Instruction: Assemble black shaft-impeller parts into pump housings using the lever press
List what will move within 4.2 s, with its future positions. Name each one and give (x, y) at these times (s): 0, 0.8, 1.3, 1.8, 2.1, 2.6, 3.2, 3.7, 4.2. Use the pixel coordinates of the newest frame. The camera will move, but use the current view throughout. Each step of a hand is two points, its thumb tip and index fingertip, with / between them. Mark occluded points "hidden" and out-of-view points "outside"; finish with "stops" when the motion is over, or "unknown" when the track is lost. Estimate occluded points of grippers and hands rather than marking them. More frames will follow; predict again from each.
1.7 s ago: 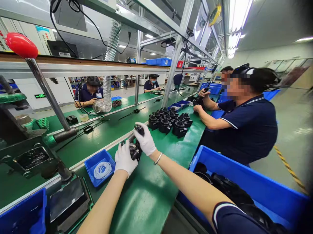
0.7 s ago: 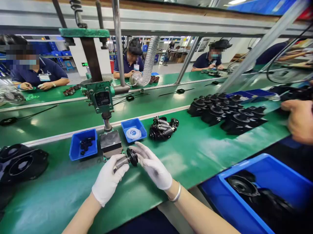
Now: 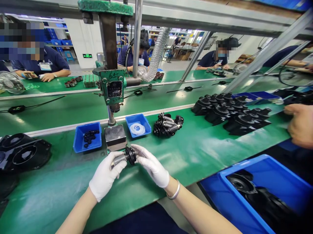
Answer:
black shaft-impeller rotor: (126, 157) (127, 165) (126, 166) (126, 164) (122, 170) (126, 162) (117, 155) (106, 164) (106, 165)
left hand: (126, 160)/(124, 155) (127, 166)/(126, 165) (119, 176)/(121, 162) (119, 163)/(120, 164) (114, 165)/(110, 170) (119, 169)/(116, 155) (109, 161)/(105, 166) (106, 164)/(101, 155) (101, 165)/(98, 166)
right hand: (137, 157)/(131, 146) (139, 171)/(135, 162) (137, 169)/(136, 159) (129, 171)/(128, 162) (132, 177)/(128, 175) (132, 164)/(131, 155) (123, 155)/(122, 149) (114, 159)/(102, 163) (114, 161)/(106, 165)

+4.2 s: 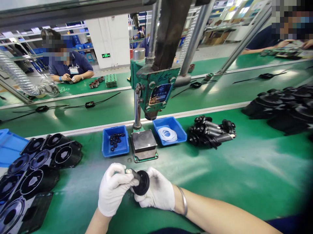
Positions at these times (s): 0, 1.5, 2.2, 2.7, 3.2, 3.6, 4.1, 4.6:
black shaft-impeller rotor: (139, 181) (143, 174) (142, 176) (145, 173) (149, 162) (150, 164) (164, 152) (166, 148)
small black shaft cap: hidden hidden hidden (115, 136) (125, 153) (129, 156) hidden hidden
left hand: (133, 180)/(130, 182) (108, 113)/(108, 118) (117, 136)/(117, 133) (116, 137)/(113, 132) (124, 154)/(121, 153) (124, 154)/(127, 153) (171, 174)/(161, 168) (173, 181)/(161, 180)
right hand: (147, 176)/(138, 180) (153, 173)/(146, 169) (152, 176)/(145, 168) (156, 174)/(149, 166) (158, 167)/(156, 158) (158, 169)/(158, 158) (170, 162)/(179, 155) (171, 161)/(178, 152)

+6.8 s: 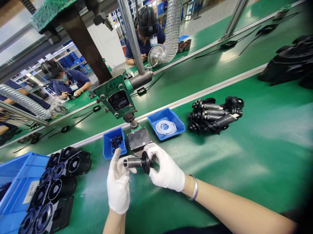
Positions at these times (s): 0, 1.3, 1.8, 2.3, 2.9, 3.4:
black shaft-impeller rotor: (140, 162) (140, 167) (137, 169) (137, 166) (139, 165) (149, 165)
small black shaft cap: (126, 163) (126, 167) (125, 169) (125, 165) (126, 165) (135, 165)
black pump housing: (51, 216) (51, 216) (58, 215) (100, 193) (106, 189) (134, 190)
left hand: (132, 167)/(119, 149) (110, 182)/(103, 163) (74, 218)/(57, 214) (107, 197)/(84, 189) (110, 194)/(100, 179) (142, 188)/(137, 188)
right hand: (152, 167)/(151, 159) (144, 169)/(147, 162) (140, 171)/(144, 161) (139, 169)/(145, 159) (143, 169)/(148, 158) (158, 170)/(156, 156)

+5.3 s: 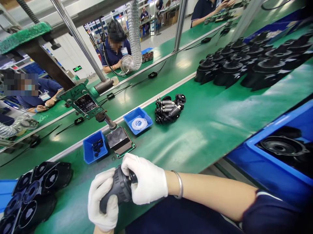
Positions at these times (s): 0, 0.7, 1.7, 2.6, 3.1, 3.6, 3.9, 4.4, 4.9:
black shaft-impeller rotor: (131, 177) (127, 165) (129, 167) (131, 163) (127, 160) (131, 158) (130, 162) (133, 164) (133, 162)
black pump housing: (116, 189) (122, 172) (120, 176) (125, 171) (118, 177) (121, 174) (124, 174) (127, 170) (128, 166)
left hand: (114, 192)/(111, 181) (118, 166)/(117, 154) (138, 179)/(115, 156) (140, 173)/(116, 154) (113, 183)/(101, 162) (103, 178)/(99, 162) (107, 176)/(101, 164) (142, 172)/(120, 152) (141, 169)/(120, 152)
right hand: (136, 186)/(129, 173) (131, 177)/(122, 164) (134, 180)/(119, 163) (143, 150)/(136, 150) (132, 175)/(125, 168) (133, 174)/(126, 170) (139, 180)/(127, 173) (145, 149)/(141, 155) (140, 150)/(135, 145)

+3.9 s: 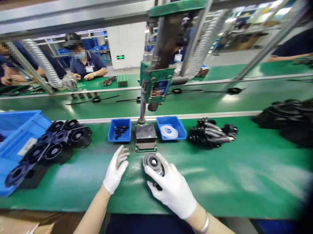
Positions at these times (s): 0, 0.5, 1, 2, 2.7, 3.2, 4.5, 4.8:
black shaft-impeller rotor: (153, 162) (155, 165) (155, 163) (169, 177) (155, 160) stops
black pump housing: (155, 170) (157, 170) (156, 168) (169, 180) (156, 164) stops
white sealing ring: hidden hidden hidden hidden hidden hidden (175, 124) (160, 150)
left hand: (126, 161)/(122, 148) (164, 178)/(145, 148) (162, 175)/(145, 148) (157, 171)/(158, 157) (160, 170)/(145, 148) (159, 170)/(144, 149) (158, 169)/(146, 149) (151, 161)/(142, 144)
right hand: (155, 183)/(147, 170) (183, 160)/(172, 162) (176, 157)/(168, 150) (167, 171)/(162, 158) (176, 155)/(167, 145) (185, 151)/(171, 157) (181, 122)/(180, 126) (170, 148)/(169, 149)

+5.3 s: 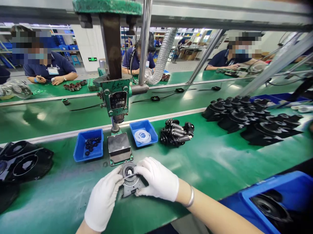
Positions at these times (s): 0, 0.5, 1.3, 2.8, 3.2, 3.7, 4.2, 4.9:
black pump housing: (130, 179) (130, 178) (130, 174) hidden (126, 176) (127, 176) (121, 184) (119, 184)
black pump cover with nozzle: hidden hidden hidden (244, 185) (177, 185) (163, 178) (126, 172) (123, 171)
left hand: (118, 182)/(122, 178) (118, 190)/(116, 170) (134, 181)/(118, 154) unknown
right hand: (135, 196)/(135, 174) (138, 187)/(144, 182) (158, 155)/(150, 167) (243, 189)/(255, 189) (178, 197)/(180, 184) (161, 179)/(160, 167) (126, 173)/(121, 159) (123, 176)/(119, 161)

